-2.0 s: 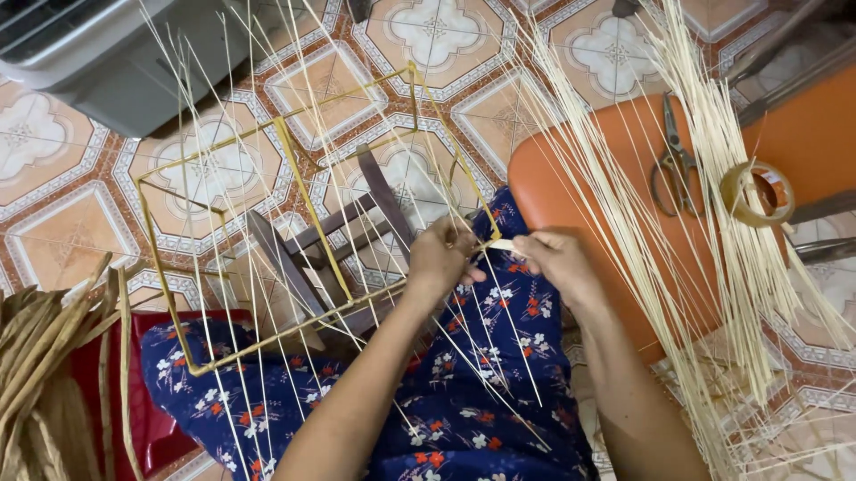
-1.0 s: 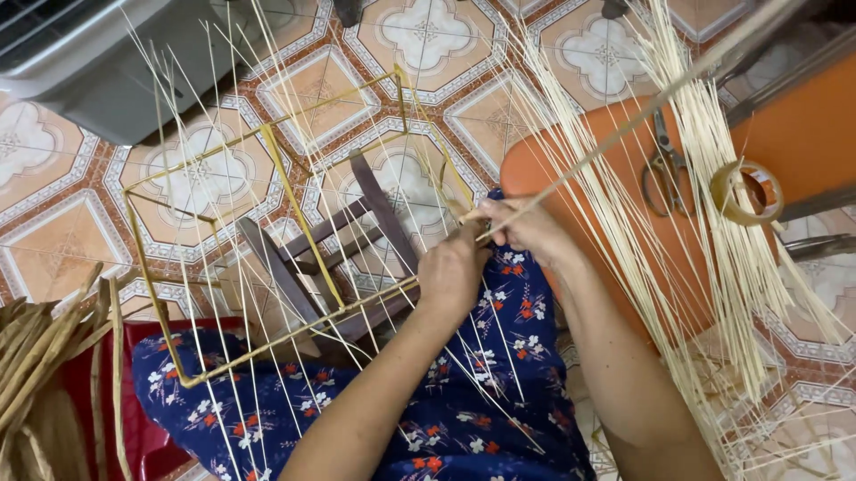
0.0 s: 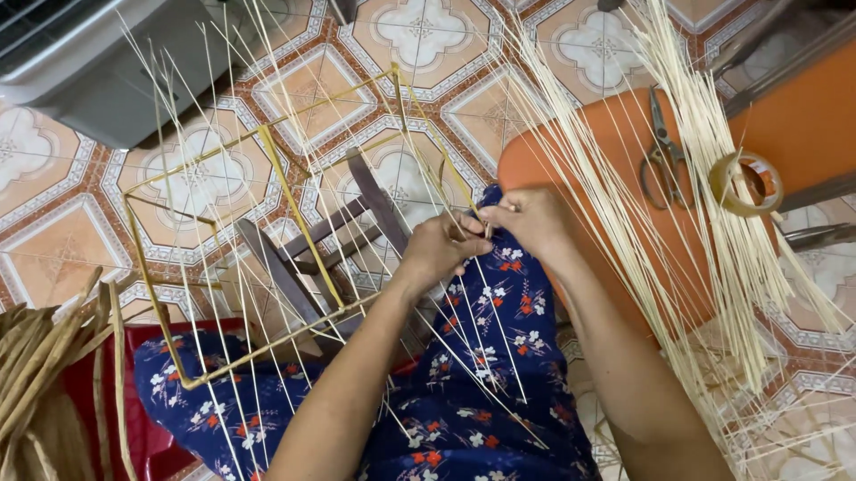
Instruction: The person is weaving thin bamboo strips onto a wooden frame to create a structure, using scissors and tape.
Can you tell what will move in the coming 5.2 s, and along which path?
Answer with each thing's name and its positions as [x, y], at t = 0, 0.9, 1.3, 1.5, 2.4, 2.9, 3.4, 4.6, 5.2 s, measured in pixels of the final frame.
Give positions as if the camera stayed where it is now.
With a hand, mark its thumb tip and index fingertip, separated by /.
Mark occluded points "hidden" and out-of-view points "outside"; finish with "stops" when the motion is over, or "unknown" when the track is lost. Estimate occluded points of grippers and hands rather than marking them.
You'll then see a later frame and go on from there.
yellow rectangular frame with bamboo strips: [302, 222] [311, 220] [312, 218] [320, 211] [316, 211] stops
flat binding strip: [487, 227] [484, 243] [497, 241] hidden hidden hidden [477, 245] hidden [469, 248]
left hand: [486, 242]/[480, 236] [473, 225]/[471, 229] [494, 242]/[486, 225] [491, 236]/[484, 219] [487, 242]/[477, 227] [484, 238]/[477, 225] [488, 229]/[480, 231] [464, 240]/[458, 237] [468, 233]/[463, 226]
right hand: [485, 216]/[501, 227] [499, 238]/[494, 237] [501, 243]/[504, 246] [498, 247]/[506, 251] [479, 245]/[490, 246] [480, 247]/[492, 246] [487, 243]/[483, 243] [482, 247]/[480, 246] [481, 248]/[480, 248]

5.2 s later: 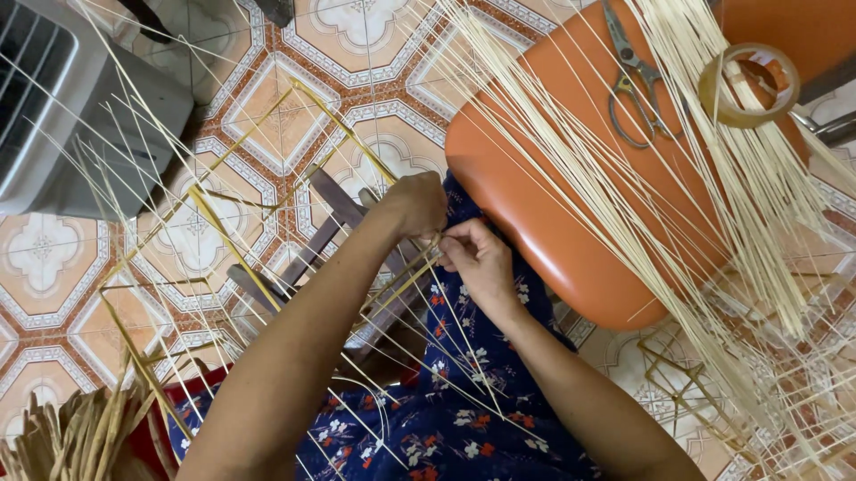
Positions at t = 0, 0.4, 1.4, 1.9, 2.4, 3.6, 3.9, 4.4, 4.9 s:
left hand: [434, 223]/[428, 215] [438, 225]/[441, 213] [439, 233]/[443, 209] [440, 230]/[437, 208] [435, 219]/[432, 202] [434, 230]/[436, 231] [431, 231]/[436, 223] [438, 230]/[440, 233] [430, 235]/[426, 232]
right hand: [447, 239]/[446, 239] [447, 240]/[449, 241] [449, 243]/[448, 236] [446, 247]/[435, 252] [441, 246]/[439, 251] [438, 250]/[424, 247] [442, 251]/[425, 250] [449, 248]/[448, 240] [444, 257]/[449, 250]

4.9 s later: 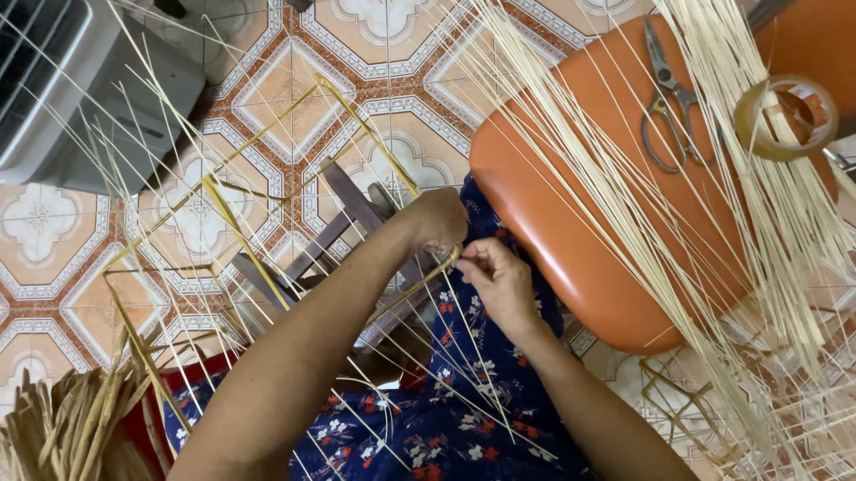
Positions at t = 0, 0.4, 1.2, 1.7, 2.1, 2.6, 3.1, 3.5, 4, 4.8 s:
left hand: [445, 240]/[440, 237] [456, 238]/[441, 241] [453, 237]/[452, 234] [453, 236]/[457, 239] [458, 241]/[460, 244] [459, 248]/[458, 249] stops

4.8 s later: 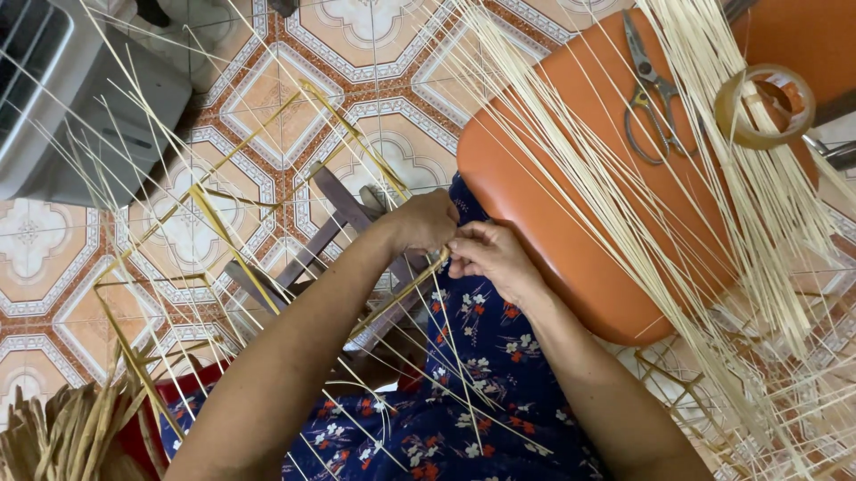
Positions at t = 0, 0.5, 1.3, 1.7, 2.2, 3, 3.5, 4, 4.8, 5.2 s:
left hand: [455, 239]/[446, 245] [456, 246]/[444, 229] [443, 233]/[448, 213] [451, 240]/[446, 211] [448, 238]/[448, 216] [448, 235]/[450, 215] [460, 240]/[448, 215] [459, 237]/[450, 213] [468, 237]/[455, 213] [458, 235]/[460, 208]
right hand: [454, 242]/[450, 245] [455, 247]/[450, 247] [451, 251]/[454, 243] [448, 250]/[459, 249] [451, 255]/[456, 249] [461, 247]/[465, 240] [454, 251]/[460, 246] [461, 249]/[466, 245] stops

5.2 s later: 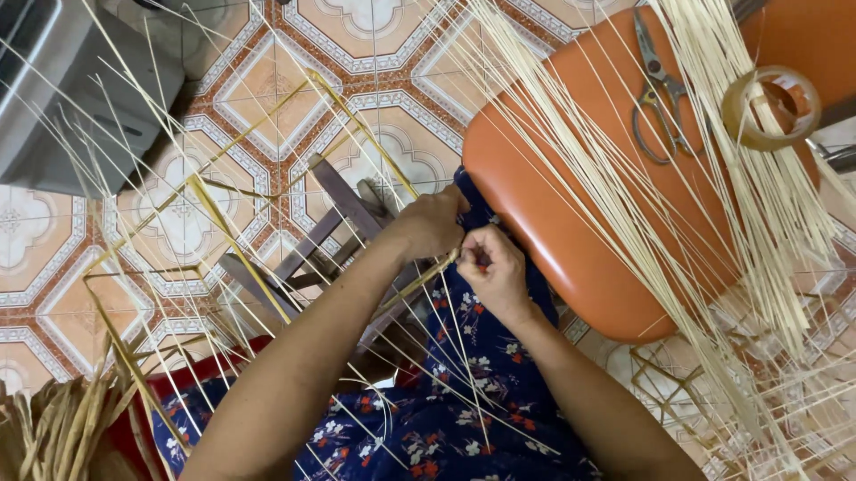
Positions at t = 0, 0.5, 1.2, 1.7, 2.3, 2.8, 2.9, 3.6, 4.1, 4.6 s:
left hand: [456, 233]/[458, 206] [456, 232]/[457, 206] [438, 222]/[431, 215] [455, 240]/[452, 247] [453, 237]/[452, 237] [455, 242]/[448, 229] [456, 239]/[447, 227] [459, 246]/[452, 237] [459, 245]/[448, 230] [457, 250]/[444, 222]
right hand: [465, 252]/[469, 249] [467, 250]/[469, 241] [470, 242]/[467, 245] [474, 240]/[474, 242] [464, 237]/[465, 239] [470, 238]/[470, 244] [472, 233]/[471, 239] [465, 237]/[460, 238] [468, 234]/[466, 235] [460, 228]/[458, 237]

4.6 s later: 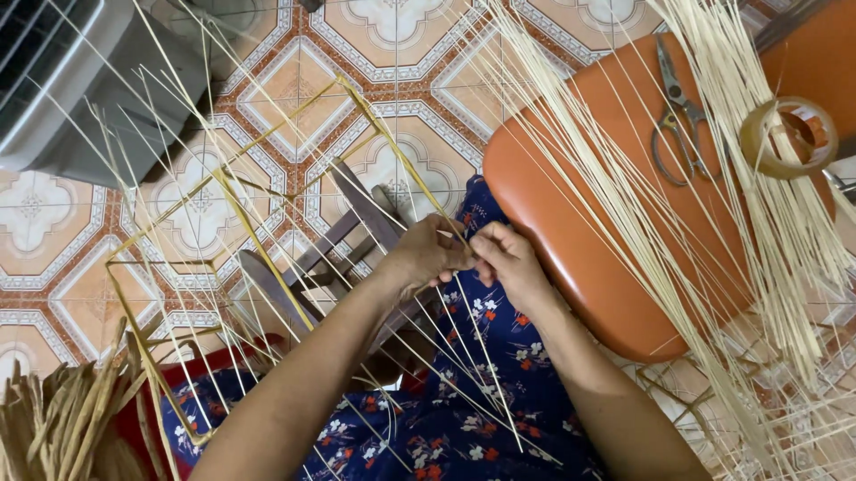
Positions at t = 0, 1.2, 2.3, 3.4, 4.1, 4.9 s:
yellow rectangular frame with bamboo strips: [272, 254] [269, 282] [296, 250] [292, 244] [297, 252] [294, 271]
bundle of long thin bamboo strips: [635, 218] [660, 216] [684, 244] [680, 261] [722, 193] outside
left hand: [473, 260]/[459, 233] [459, 272]/[434, 219] [339, 379]/[327, 360] [333, 371]/[326, 349] [340, 368]/[332, 345] [345, 376]/[335, 350]
right hand: [475, 240]/[472, 248] [676, 239]/[708, 207] [653, 228]/[670, 219] [633, 244]/[661, 225] [683, 190]/[705, 168] unknown

